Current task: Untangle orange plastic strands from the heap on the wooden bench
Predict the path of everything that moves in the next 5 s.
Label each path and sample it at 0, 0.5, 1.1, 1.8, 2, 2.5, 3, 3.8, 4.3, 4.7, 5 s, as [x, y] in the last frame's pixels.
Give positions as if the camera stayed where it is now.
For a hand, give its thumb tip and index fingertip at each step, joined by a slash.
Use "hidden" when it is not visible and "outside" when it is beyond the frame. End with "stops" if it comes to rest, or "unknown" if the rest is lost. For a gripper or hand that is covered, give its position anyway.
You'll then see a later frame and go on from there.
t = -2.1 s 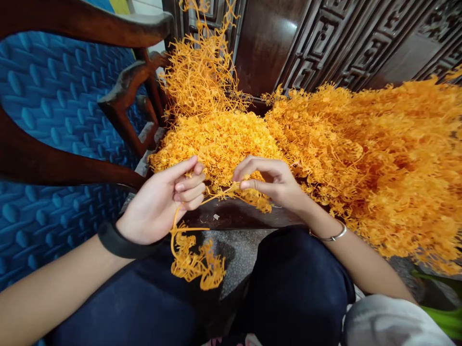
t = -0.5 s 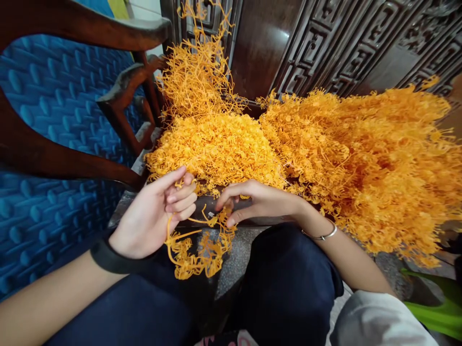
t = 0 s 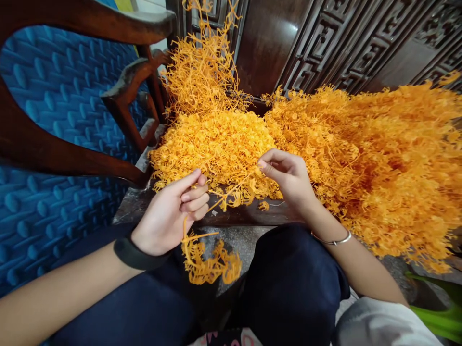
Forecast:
orange plastic branched sprig: [208, 240] [209, 234] [213, 260] [203, 242] [200, 237] [208, 223] [219, 256] [207, 240] [214, 231] [222, 244] [214, 265]
left hand: [201, 174]/[204, 185] [199, 166]/[202, 175] [209, 195]/[207, 213] [183, 174]/[183, 184] [175, 171]/[174, 180] [183, 175]/[183, 184] [201, 192]/[201, 207] [172, 172]/[175, 185] [183, 178]/[186, 196] [198, 194]/[199, 226] [202, 195]/[201, 220]
right hand: [257, 163]/[262, 170] [263, 155]/[265, 162] [259, 143]/[258, 145] [230, 221]/[223, 216] [237, 230]/[226, 220] [248, 164]/[254, 166] [259, 156]/[264, 147] [255, 249]/[236, 231] [267, 167]/[272, 178] [297, 130]/[296, 146] [261, 147]/[261, 142]

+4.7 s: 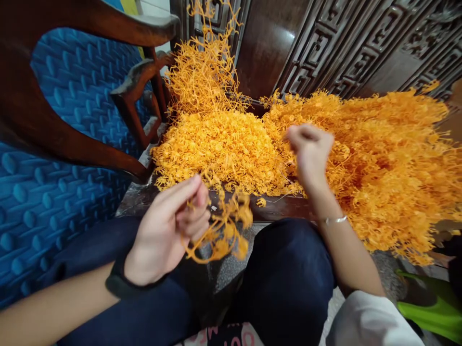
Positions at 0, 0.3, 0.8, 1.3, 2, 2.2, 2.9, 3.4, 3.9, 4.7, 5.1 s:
orange plastic branched sprig: [222, 231] [214, 251] [231, 265] [247, 230] [265, 190] [251, 177] [222, 201] [202, 175] [273, 325] [283, 297] [280, 292]
left hand: [200, 187]/[201, 213] [203, 189]/[203, 210] [233, 246]/[227, 277] [269, 280]/[253, 282] [252, 210]/[285, 151] [243, 168]/[239, 120] [234, 139]/[250, 162] [176, 96]/[229, 102] unknown
right hand: [291, 131]/[290, 145] [257, 147]/[258, 142] [246, 155]/[243, 150] [265, 220]/[214, 197] [298, 141]/[308, 120] [304, 161]/[318, 137] [249, 200]/[241, 189] [266, 164]/[256, 164] unknown

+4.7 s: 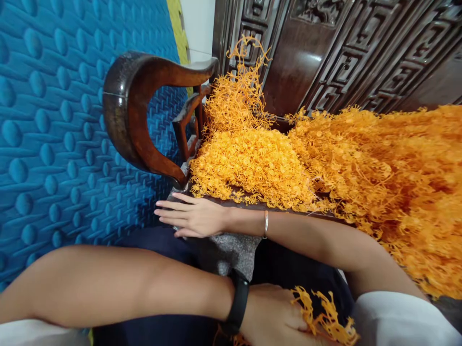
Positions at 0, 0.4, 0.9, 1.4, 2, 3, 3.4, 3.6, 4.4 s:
orange plastic branched sprig: [314, 315] [310, 307] [285, 309] [281, 312] [278, 306] [275, 305] [274, 303] [273, 304] [315, 293]
left hand: outside outside [340, 337]/outside [338, 325]/[322, 337] [339, 315]/[314, 327] [342, 305]/[309, 326] [335, 296]/[308, 323] [336, 298]/[306, 322] [318, 297]/[293, 282]
right hand: [173, 236]/[158, 218] [190, 217]/[170, 207] [211, 196]/[193, 189] [216, 194]/[200, 183] [213, 198]/[224, 190] [208, 218]/[210, 197] [197, 210]/[203, 182] [202, 198]/[180, 176] [226, 188]/[222, 190]

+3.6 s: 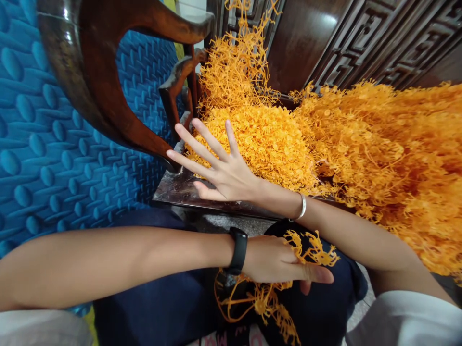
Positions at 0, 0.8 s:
orange plastic branched sprig: [273, 286] [317, 276]
left hand: [341, 282]/[305, 302] [321, 281]/[293, 265]
right hand: [197, 180]/[170, 155] [225, 167]/[220, 171]

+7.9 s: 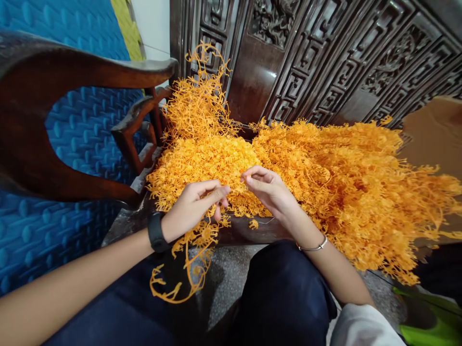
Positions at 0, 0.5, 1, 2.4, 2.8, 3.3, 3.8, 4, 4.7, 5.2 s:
orange plastic branched sprig: [191, 248] [198, 270] [192, 257] [208, 246] [198, 266] [208, 242] [203, 248] [205, 252] [205, 252] [202, 246]
left hand: [231, 191]/[224, 208] [227, 205]/[206, 220] [221, 197]/[216, 209] [221, 189]/[212, 206] [229, 211]/[219, 227] [218, 190]/[216, 203] [220, 191]/[209, 209] [224, 199]/[216, 217] [223, 199]/[212, 216] [219, 190]/[214, 204]
right hand: [245, 181]/[246, 176] [265, 161]/[269, 166] [252, 143]/[251, 138] [232, 161]/[236, 170] [262, 145]/[262, 150] [223, 185]/[226, 188] [242, 150]/[246, 159] [247, 154]/[245, 167] [254, 153]/[256, 153] [239, 155]/[233, 162]

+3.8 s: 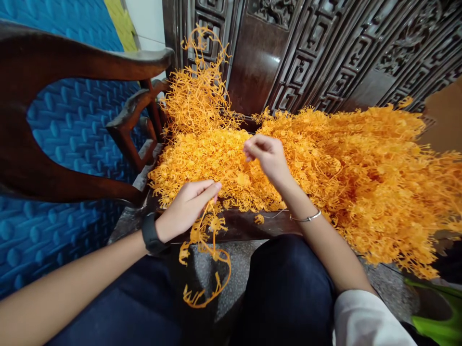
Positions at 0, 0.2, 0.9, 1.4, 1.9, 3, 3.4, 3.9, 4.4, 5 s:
orange plastic branched sprig: [206, 245] [209, 249] [209, 249] [206, 243] [211, 229] [192, 270] [210, 242] [209, 238] [208, 237] [203, 236]
left hand: [223, 186]/[212, 205] [227, 194]/[219, 213] [226, 194]/[215, 212] [222, 185]/[217, 199] [222, 181]/[217, 180] [223, 210]/[216, 220] [227, 204]/[227, 197] [223, 200]/[223, 174] [222, 195]/[212, 161] [215, 180]/[207, 189]
right hand: [245, 141]/[249, 152] [250, 145]/[249, 160] [257, 145]/[260, 144] [242, 147]/[235, 155] [217, 194]/[219, 189] [275, 138]/[274, 141] [234, 153]/[235, 136] [236, 144]/[238, 143] [212, 194]/[212, 188] [213, 176]/[213, 169]

